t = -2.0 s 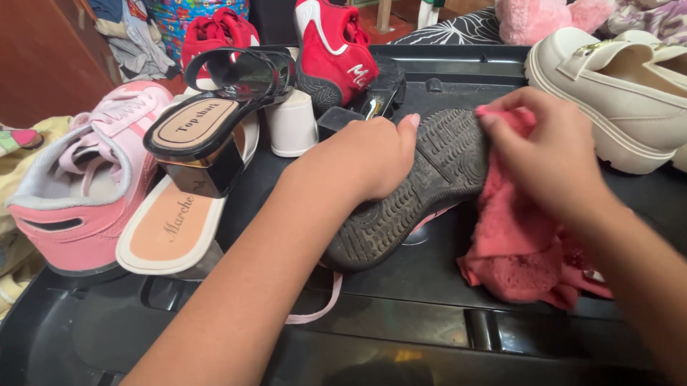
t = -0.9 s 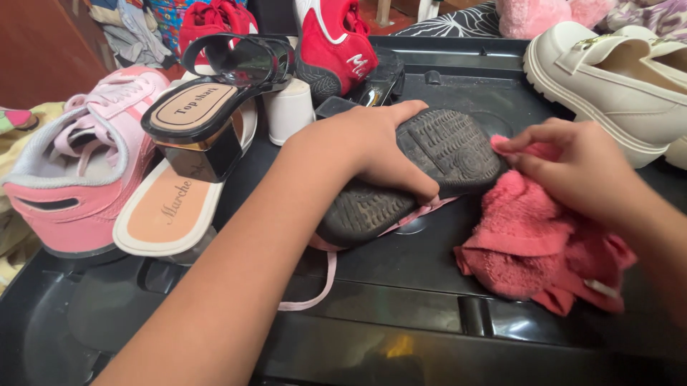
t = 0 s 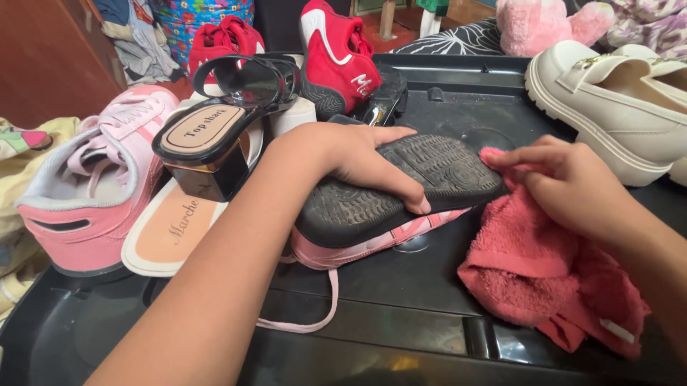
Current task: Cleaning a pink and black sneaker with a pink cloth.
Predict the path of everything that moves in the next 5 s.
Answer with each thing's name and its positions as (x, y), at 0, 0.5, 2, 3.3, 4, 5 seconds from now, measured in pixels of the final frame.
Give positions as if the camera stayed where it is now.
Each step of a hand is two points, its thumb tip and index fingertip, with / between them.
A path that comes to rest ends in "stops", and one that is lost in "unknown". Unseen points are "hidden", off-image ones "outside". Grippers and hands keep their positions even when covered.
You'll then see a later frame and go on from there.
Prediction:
pink sneaker with black sole: (399, 195) (395, 193) (380, 192) (401, 159) stops
pink cloth: (542, 257) (556, 245) (561, 244) (509, 250) (515, 269) (496, 275)
left hand: (422, 213)/(407, 135) (419, 210)/(400, 134) (383, 234)/(320, 126) (407, 225)/(361, 132) (393, 216)/(353, 134) (394, 211)/(347, 138)
right hand: (520, 172)/(493, 158) (524, 144)/(494, 137) (540, 158)/(531, 109) (433, 142)/(408, 110) (456, 193)/(429, 157) (418, 194)/(398, 191)

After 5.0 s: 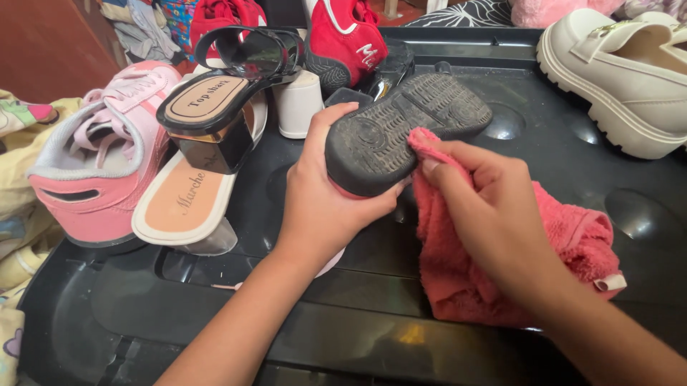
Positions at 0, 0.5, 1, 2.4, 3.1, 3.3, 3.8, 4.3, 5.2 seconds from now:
pink cloth: (505, 247) (483, 247) (496, 238) (511, 229) (508, 221) (503, 219) (500, 210) (508, 208) (486, 221)
left hand: (402, 184)/(355, 110) (403, 182)/(349, 107) (401, 176)/(346, 105) (395, 181)/(347, 108) (396, 181)/(349, 108) (402, 178)/(351, 107) (405, 185)/(362, 105) (401, 187)/(361, 105) (404, 198)/(370, 106)
right hand: (427, 166)/(406, 165) (433, 174)/(405, 148) (412, 179)/(400, 170) (473, 124)/(444, 118) (454, 113)/(427, 112) (429, 111)/(404, 99) (440, 92)/(419, 95) (454, 102)/(425, 97) (439, 117)/(420, 104)

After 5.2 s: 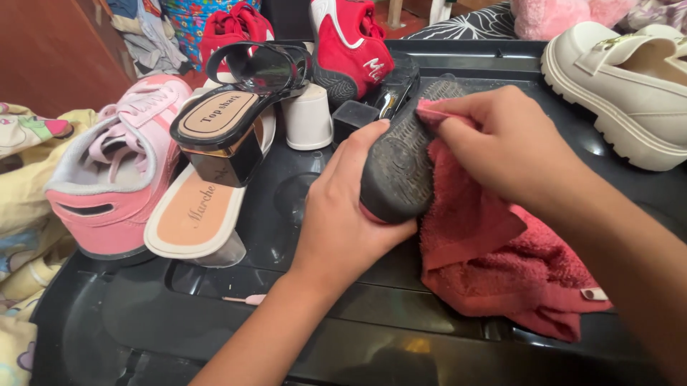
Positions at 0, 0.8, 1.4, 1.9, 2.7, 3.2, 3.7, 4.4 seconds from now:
pink sneaker with black sole: (416, 150) (407, 155) (413, 150) (417, 138) (416, 132) (405, 158) (399, 153) (399, 162)
pink cloth: (496, 236) (487, 250) (477, 260) (482, 257) (484, 252) (516, 214) (491, 229) (478, 237)
left hand: (416, 213)/(383, 124) (411, 208)/(373, 128) (415, 206)/(373, 129) (408, 204)/(364, 131) (401, 188)/(356, 134) (362, 125)/(350, 150) (344, 118)/(325, 149) (353, 127)/(345, 136)
right hand: (449, 133)/(430, 120) (434, 155)/(393, 125) (425, 169)/(388, 134) (419, 176)/(379, 138) (393, 190)/(348, 157) (517, 153)/(558, 66) (463, 124)/(472, 102) (462, 151)/(446, 121)

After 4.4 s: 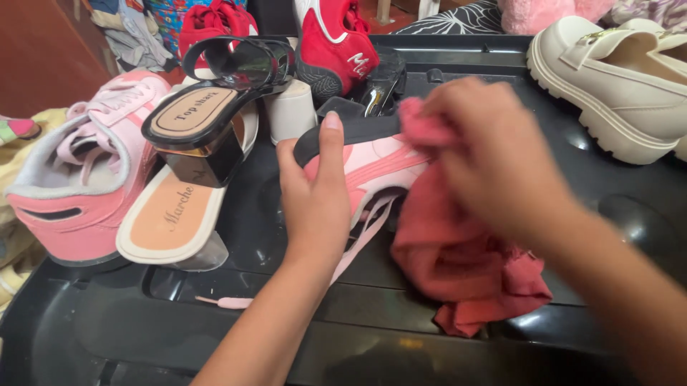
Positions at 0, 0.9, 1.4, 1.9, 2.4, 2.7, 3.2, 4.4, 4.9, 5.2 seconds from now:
pink sneaker with black sole: (381, 155) (396, 146) (395, 142) (400, 139) (392, 122) (394, 120) (396, 113) (388, 124) (401, 118) (397, 120)
pink cloth: (462, 231) (487, 232) (489, 208) (461, 234) (490, 208) (460, 219) (447, 228) (461, 228) (474, 232) (463, 234)
left hand: (332, 120)/(326, 130) (314, 117)/(298, 129) (326, 119)/(313, 124) (308, 108)/(319, 131) (280, 135)/(340, 166) (332, 176)/(339, 109) (397, 184)/(353, 108) (395, 183)/(353, 104) (394, 192)/(357, 108) (394, 186)/(348, 107)
right hand: (444, 143)/(427, 113) (385, 148)/(366, 126) (518, 96)/(503, 75) (422, 175)/(397, 147) (502, 116)/(514, 95) (453, 132)/(451, 92) (414, 155)/(367, 127) (431, 118)/(404, 86) (484, 163)/(442, 159) (427, 149)/(407, 118)

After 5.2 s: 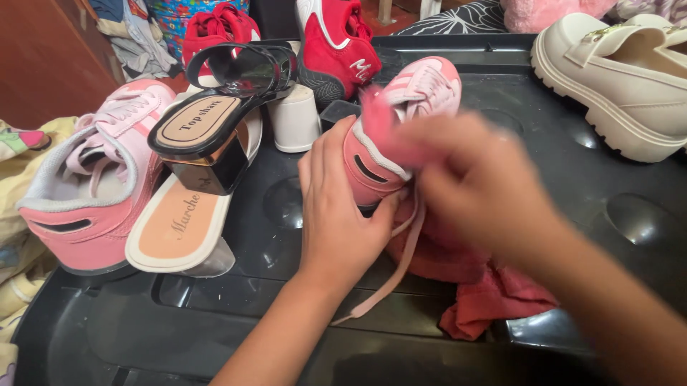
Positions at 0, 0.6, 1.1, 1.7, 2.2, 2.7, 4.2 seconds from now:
pink sneaker with black sole: (399, 129) (399, 136) (413, 129) (389, 149) (395, 151) (428, 132) (409, 143)
pink cloth: (467, 241) (489, 214) (491, 226) (442, 224) (457, 237) (504, 218) (490, 207)
left hand: (397, 193)/(351, 117) (401, 187)/(347, 126) (347, 158)/(324, 136) (306, 146)/(309, 127) (307, 143)/(334, 134) (332, 153)/(357, 156) (391, 206)/(335, 112)
right hand: (430, 157)/(409, 127) (504, 101)/(497, 75) (387, 203)/(349, 159) (442, 152)/(411, 122) (431, 161)/(392, 137) (376, 204)/(339, 177) (501, 119)/(505, 82)

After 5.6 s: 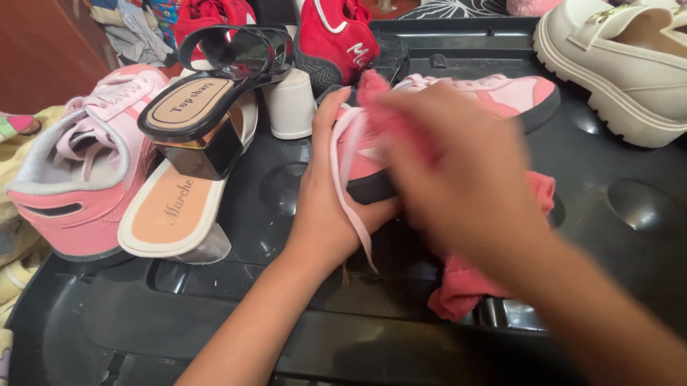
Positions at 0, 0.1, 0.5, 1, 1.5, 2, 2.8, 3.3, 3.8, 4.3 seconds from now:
pink sneaker with black sole: (435, 123) (433, 117) (424, 125) (431, 121) (425, 119) (426, 120) (415, 128) (390, 137) (422, 127) (428, 124)
pink cloth: (472, 220) (487, 206) (493, 194) (636, 215) (606, 171) (602, 139) (519, 131) (481, 168) (529, 170) (543, 191)
left hand: (401, 194)/(338, 91) (398, 191)/(333, 89) (415, 192)/(335, 89) (406, 193)/(339, 87) (408, 188)/(332, 86) (408, 186)/(330, 84) (405, 185)/(332, 85) (400, 185)/(329, 86) (387, 194)/(337, 88) (406, 171)/(332, 86)
right hand: (393, 136)/(385, 106) (374, 169)/(356, 132) (536, 96)/(536, 70) (539, 173)/(536, 104) (567, 169)/(585, 147) (613, 54)/(617, 60) (530, 127)/(520, 87) (431, 133)/(445, 24) (533, 118)/(503, 82) (457, 173)/(414, 113)

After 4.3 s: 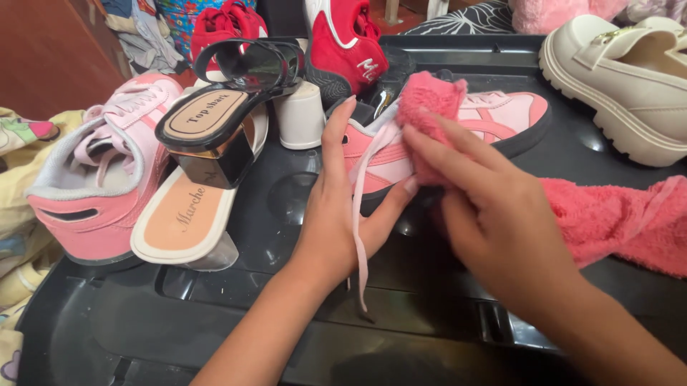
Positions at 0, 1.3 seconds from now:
pink cloth: (553, 209) (558, 193)
left hand: (415, 185)/(344, 101) (403, 171)/(339, 101)
right hand: (466, 189)/(425, 129) (555, 112)/(534, 96)

